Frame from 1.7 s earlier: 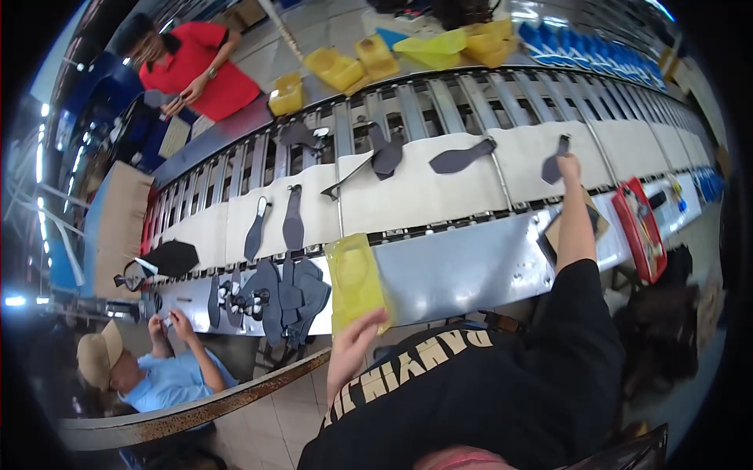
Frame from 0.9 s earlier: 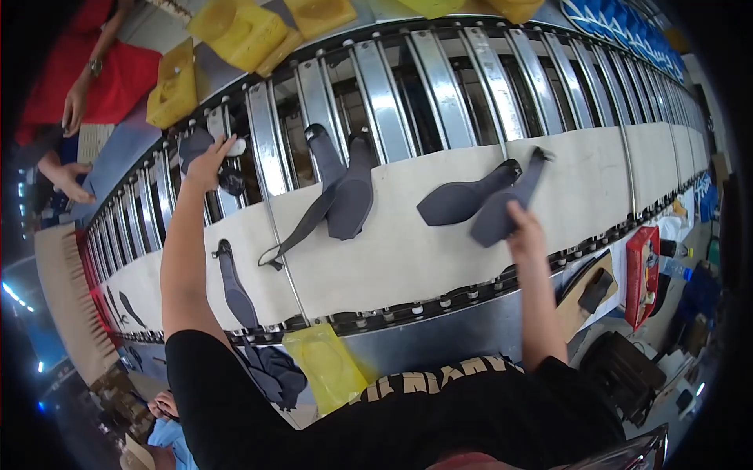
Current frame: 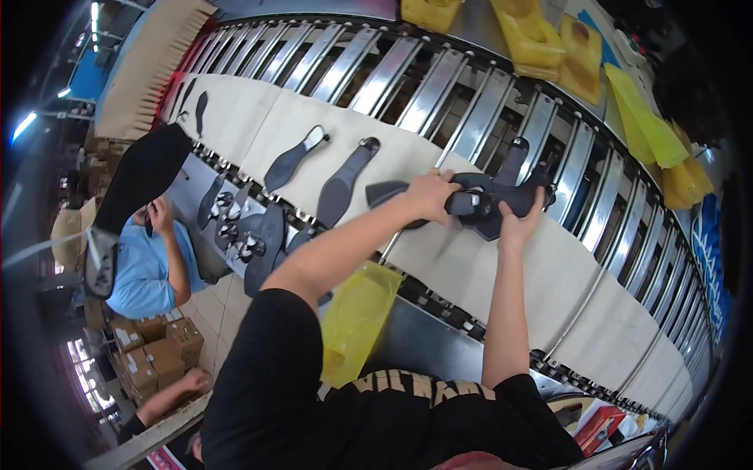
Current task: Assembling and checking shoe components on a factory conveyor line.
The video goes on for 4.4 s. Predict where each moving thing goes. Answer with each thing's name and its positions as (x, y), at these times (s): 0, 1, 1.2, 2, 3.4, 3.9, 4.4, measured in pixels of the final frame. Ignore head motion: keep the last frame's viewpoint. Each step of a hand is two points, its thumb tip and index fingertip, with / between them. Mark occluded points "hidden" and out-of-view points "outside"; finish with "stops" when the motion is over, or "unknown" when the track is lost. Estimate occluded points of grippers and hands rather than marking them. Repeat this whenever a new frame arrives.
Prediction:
dark grey sole with attached heel: (518, 200) (347, 169) (348, 160) hidden hidden hidden hidden
dark grey sole with attached heel: (418, 199) (262, 193) (246, 204) hidden hidden hidden hidden
left hand: (446, 217)/(459, 184) (318, 173)/(311, 164) (320, 163)/(302, 148) (310, 410)/(306, 405) (174, 292)/(177, 291) (131, 175)/(132, 171) (166, 120)/(168, 116)
right hand: (503, 204)/(540, 187) (336, 181)/(361, 163) (334, 177)/(352, 150) (299, 391)/(294, 383) (137, 286)/(139, 282) (125, 219)/(127, 214) (149, 144)/(152, 141)

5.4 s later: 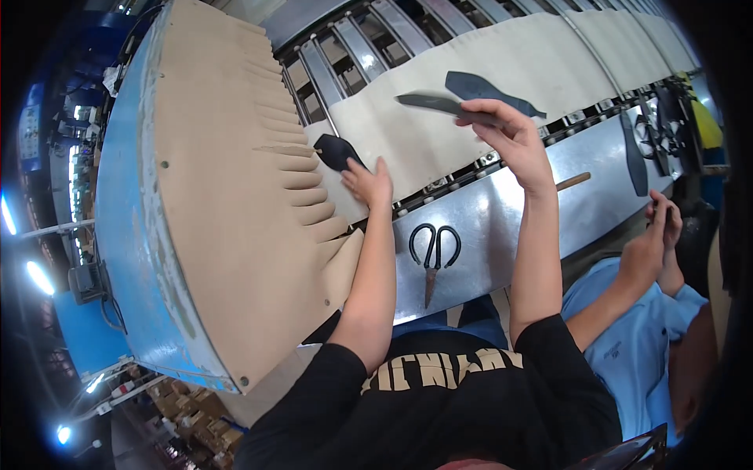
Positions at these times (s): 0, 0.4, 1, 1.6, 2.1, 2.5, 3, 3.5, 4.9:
flat dark grey outsole: (453, 108) (485, 154) (479, 165) (549, 70) (504, 185) (521, 184) (545, 160) (500, 151) (507, 162)
glossy black shoe heel: hidden hidden hidden (405, 158) (418, 186) (475, 174) (483, 131) (463, 142) (462, 144)
left hand: (382, 160)/(347, 162) (343, 155)/(319, 156) (318, 202)/(300, 206) (397, 153)/(400, 149) (414, 188)/(409, 169) (464, 174)/(467, 158) (471, 125)/(474, 108) (455, 140)/(460, 125) (461, 143)/(462, 128)
right hand: (475, 130)/(465, 104) (486, 116)/(473, 128) (465, 117)/(448, 118) outside (484, 167)/(503, 156) (513, 176)/(521, 143) (536, 158)/(543, 128) (501, 174)/(504, 135) (507, 184)/(507, 148)

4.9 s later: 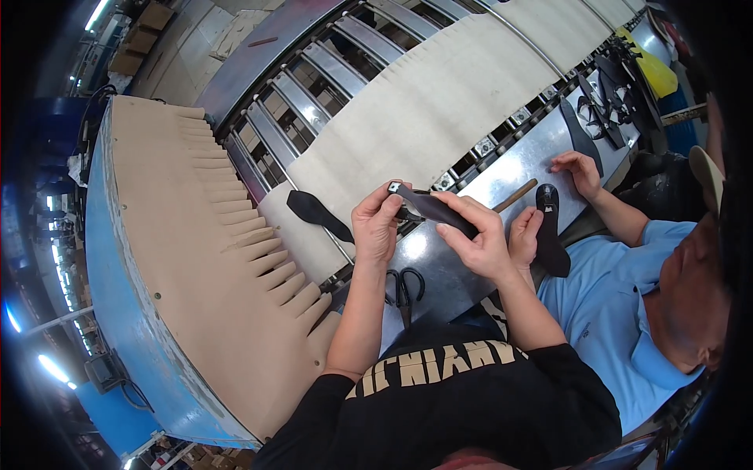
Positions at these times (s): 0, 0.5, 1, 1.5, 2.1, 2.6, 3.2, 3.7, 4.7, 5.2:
flat dark grey outsole: (440, 211) (439, 212) (458, 214) (463, 217) (465, 233) (466, 238) (468, 230) (467, 237) (473, 246) (478, 241)
glossy black shoe heel: (400, 197) (398, 195) (414, 192) (414, 193) (417, 200) (416, 209) (414, 202) (407, 218) (417, 227) (431, 223)
left hand: (398, 198)/(397, 181) (395, 196)/(395, 181) (408, 193)/(410, 178) (409, 192)/(410, 178) (414, 202)/(414, 184) (414, 211)/(418, 193) (415, 204)/(421, 189) (411, 228)/(412, 210) (410, 241)/(419, 207) (419, 237)/(433, 206)
right hand: (445, 229)/(439, 196) (440, 227)/(436, 195) (453, 227)/(454, 195) (458, 228)/(456, 199) (463, 248)/(439, 199) (469, 255)/(438, 209) (472, 255)/(441, 214) (460, 261)/(452, 218) (456, 253)/(460, 227) (458, 243)/(464, 218)

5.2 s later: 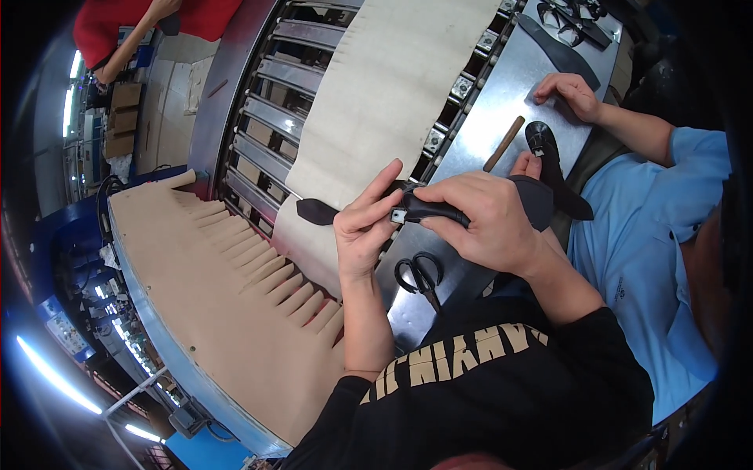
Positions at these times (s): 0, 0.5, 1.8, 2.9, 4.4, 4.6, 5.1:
flat dark grey outsole: (456, 210) (471, 159) (454, 171) (451, 171) (475, 173) (474, 178) (470, 184)
glossy black shoe heel: (402, 207) (430, 152) (414, 152) (408, 147) (408, 181) (405, 183) (402, 188)
left hand: (397, 223)/(395, 190) (414, 161)/(428, 131) (405, 156)/(417, 129) (401, 152)/(413, 132) (413, 163)/(417, 163) (414, 164)/(418, 164) (407, 164)/(415, 170)
right hand: (433, 221)/(426, 193) (455, 158)/(449, 144) (441, 186)/(433, 166) (431, 179)/(429, 164) (433, 175)/(438, 166) (431, 176)/(434, 161) (427, 180)/(427, 168)

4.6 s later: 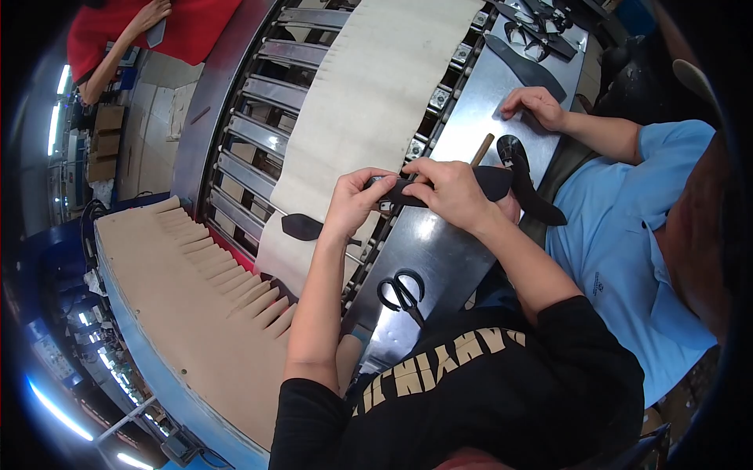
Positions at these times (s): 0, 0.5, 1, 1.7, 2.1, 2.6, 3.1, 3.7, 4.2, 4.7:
flat dark grey outsole: (449, 188) (446, 194) (424, 199) (419, 177) (411, 174) (406, 166) (383, 191) (378, 188) (385, 189) (388, 187)
glossy black shoe heel: (385, 197) (382, 202) (368, 185) (393, 121) (384, 121) (383, 118) (369, 133) (361, 135) (365, 138) (371, 134)
left hand: (392, 179)/(396, 179) (385, 179)/(394, 185) (367, 145)/(384, 175) (381, 152)/(394, 147) (381, 146)/(388, 148) (381, 148)/(392, 146) (378, 153)/(390, 143) (384, 162)/(401, 166) (392, 155)/(408, 155) (389, 152)/(403, 149)
right hand: (409, 189)/(411, 175) (406, 193)/(405, 182) (392, 184)/(395, 178) (409, 137)/(410, 140) (410, 148)/(404, 141) (412, 156)/(411, 144) (376, 205)/(378, 172) (375, 198)/(378, 162) (379, 178)/(393, 153) (386, 177)/(396, 151)

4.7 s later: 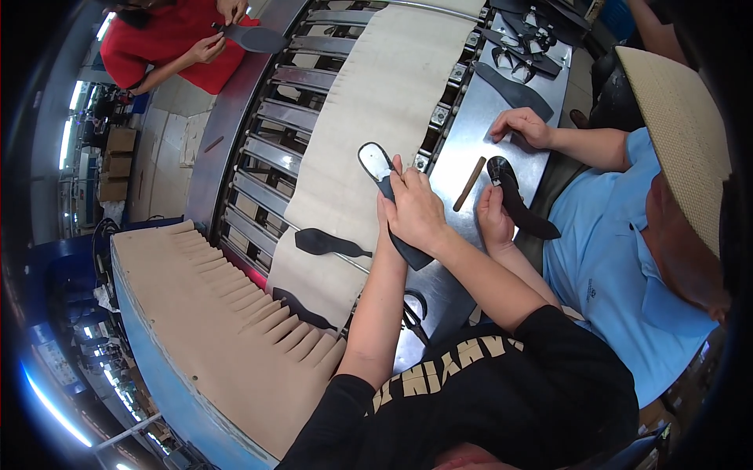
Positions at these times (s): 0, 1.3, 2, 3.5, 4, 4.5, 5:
flat dark grey outsole: (392, 208) (428, 196) (447, 185) (337, 242) (356, 233) (409, 201) (449, 173)
glossy black shoe heel: (374, 160) (403, 147) (425, 137) (294, 192) (320, 182) (382, 146) (436, 121)
left hand: (391, 175)/(405, 172) (392, 157)/(397, 159) (423, 151)/(423, 139) (273, 226)/(306, 185) (307, 198)/(344, 176) (362, 162)/(397, 144) (413, 209)/(439, 210)
right hand: (389, 200)/(398, 175) (416, 152)/(413, 160) (444, 143)/(437, 142) (335, 199)/(321, 191) (347, 212)/(340, 199) (410, 181)/(414, 155) (449, 152)/(449, 144)

